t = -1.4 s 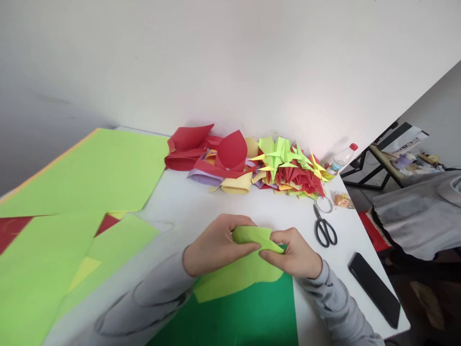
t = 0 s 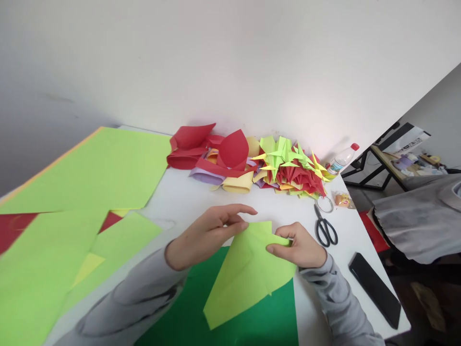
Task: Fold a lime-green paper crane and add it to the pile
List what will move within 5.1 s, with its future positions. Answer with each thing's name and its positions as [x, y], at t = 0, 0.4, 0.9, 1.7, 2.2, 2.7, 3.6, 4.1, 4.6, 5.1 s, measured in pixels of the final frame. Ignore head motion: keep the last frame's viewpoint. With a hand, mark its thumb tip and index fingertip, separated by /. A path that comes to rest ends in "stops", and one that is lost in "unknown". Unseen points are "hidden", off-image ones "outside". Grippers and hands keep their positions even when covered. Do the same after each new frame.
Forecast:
partly folded lime-green paper: [251, 268] [251, 270] [255, 269] [269, 241] [260, 224] [266, 204] [269, 196] [266, 193] [270, 194] [270, 196]
left hand: [251, 224]/[257, 217] [251, 229]/[260, 224] [262, 235]/[265, 230] [261, 233]/[264, 207] [260, 221]/[254, 203] [251, 205]/[246, 201] [269, 217]/[272, 211] [269, 218]/[276, 215] [269, 219]/[274, 219] [267, 223]/[262, 239]
right hand: [267, 249]/[281, 252] [262, 254]/[281, 255] [263, 242]/[275, 254] [286, 212]/[284, 226] [274, 228]/[272, 226] [289, 209]/[304, 192] [266, 230]/[270, 230] [267, 228]/[269, 221] [262, 231]/[268, 248] [271, 225]/[267, 244]

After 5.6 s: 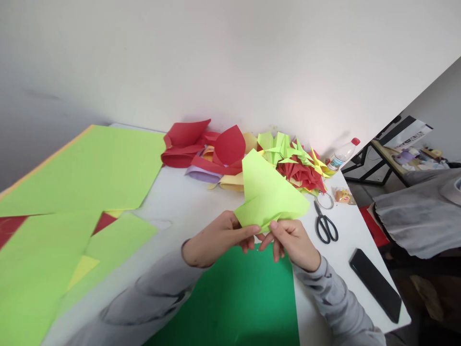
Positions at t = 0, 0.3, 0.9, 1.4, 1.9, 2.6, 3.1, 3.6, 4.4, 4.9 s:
partly folded lime-green paper: [267, 194] [262, 196] [260, 192] [261, 194] [261, 193] [262, 193] [265, 191] [276, 188] [291, 198] [272, 215]
left hand: [267, 230]/[258, 246] [268, 233]/[264, 239] [267, 231]/[262, 236] [268, 229]/[262, 238] [266, 230]/[257, 239] [267, 230]/[262, 236] [267, 228]/[262, 230] [262, 218]/[256, 221] [272, 229]/[275, 229] [251, 237]/[244, 243]
right hand: [270, 222]/[263, 251] [269, 224]/[266, 248] [266, 230]/[277, 231] [268, 226]/[280, 233] [265, 227]/[276, 239] [264, 226]/[271, 236] [266, 225]/[271, 233] [270, 222]/[272, 221] [267, 226]/[269, 216] [322, 199]/[303, 194]

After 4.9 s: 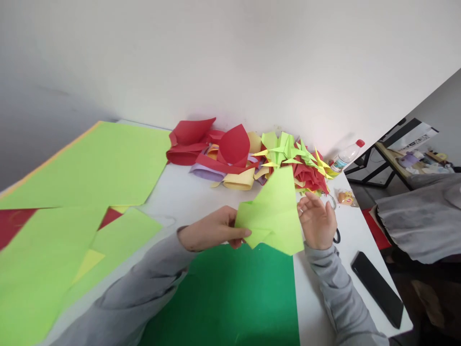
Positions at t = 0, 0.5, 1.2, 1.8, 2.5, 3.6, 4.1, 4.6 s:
partly folded lime-green paper: [275, 215] [256, 254] [253, 269] [253, 267] stops
left hand: [254, 237]/[247, 242] [256, 234]/[252, 234] [257, 231]/[258, 221] [248, 260]/[240, 250] [253, 250]/[244, 244] [252, 251]/[241, 248] [254, 249]/[244, 246] [253, 250]/[245, 243]
right hand: [326, 200]/[306, 195] [278, 234]/[285, 241] [269, 238]/[265, 225] [260, 246]/[259, 228] [262, 242]/[263, 227] [262, 241]/[258, 231] [261, 242]/[260, 227] [260, 241]/[261, 227]

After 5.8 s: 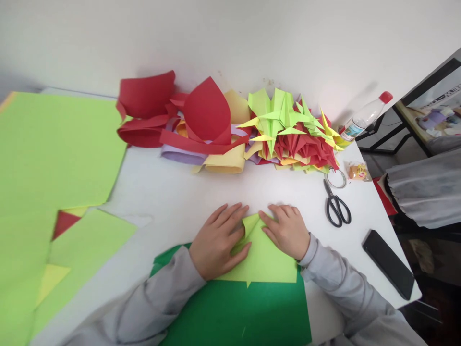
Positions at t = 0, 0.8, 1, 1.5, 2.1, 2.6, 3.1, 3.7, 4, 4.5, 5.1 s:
left hand: [244, 242]/[241, 239] [254, 247]/[254, 223] [254, 244]/[252, 222] [248, 240]/[252, 226] [250, 247]/[255, 234] [250, 245]/[250, 232] [255, 246]/[256, 233] [252, 242]/[258, 228] [256, 242]/[260, 222] stops

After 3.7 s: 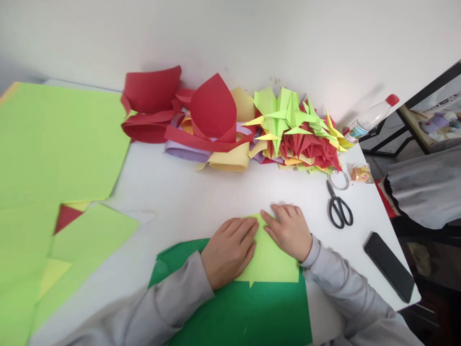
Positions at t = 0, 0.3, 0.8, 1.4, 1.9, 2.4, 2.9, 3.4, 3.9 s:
left hand: [255, 241]/[261, 227] [259, 241]/[263, 221] [261, 241]/[264, 221] [258, 241]/[264, 222] [260, 239]/[264, 219] [238, 252]/[248, 236] [254, 244]/[261, 224] [242, 261]/[248, 245] [262, 245]/[263, 223]

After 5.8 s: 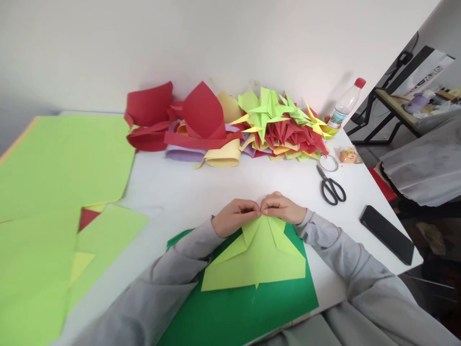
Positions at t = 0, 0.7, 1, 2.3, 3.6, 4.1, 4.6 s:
partly folded lime-green paper: [259, 255] [267, 245] [270, 243] [262, 247] [263, 232] [266, 229] [263, 212]
left hand: [262, 214]/[257, 220] [253, 212]/[246, 219] [255, 204]/[250, 213] [266, 214]/[255, 222] [264, 215]/[259, 219] [263, 218]/[258, 219] [256, 199]/[247, 183]
right hand: [259, 213]/[264, 217] [272, 203]/[277, 206] [272, 203]/[275, 206] [261, 214]/[266, 214] [269, 201]/[272, 205] [266, 213]/[268, 207] [271, 193]/[272, 190]

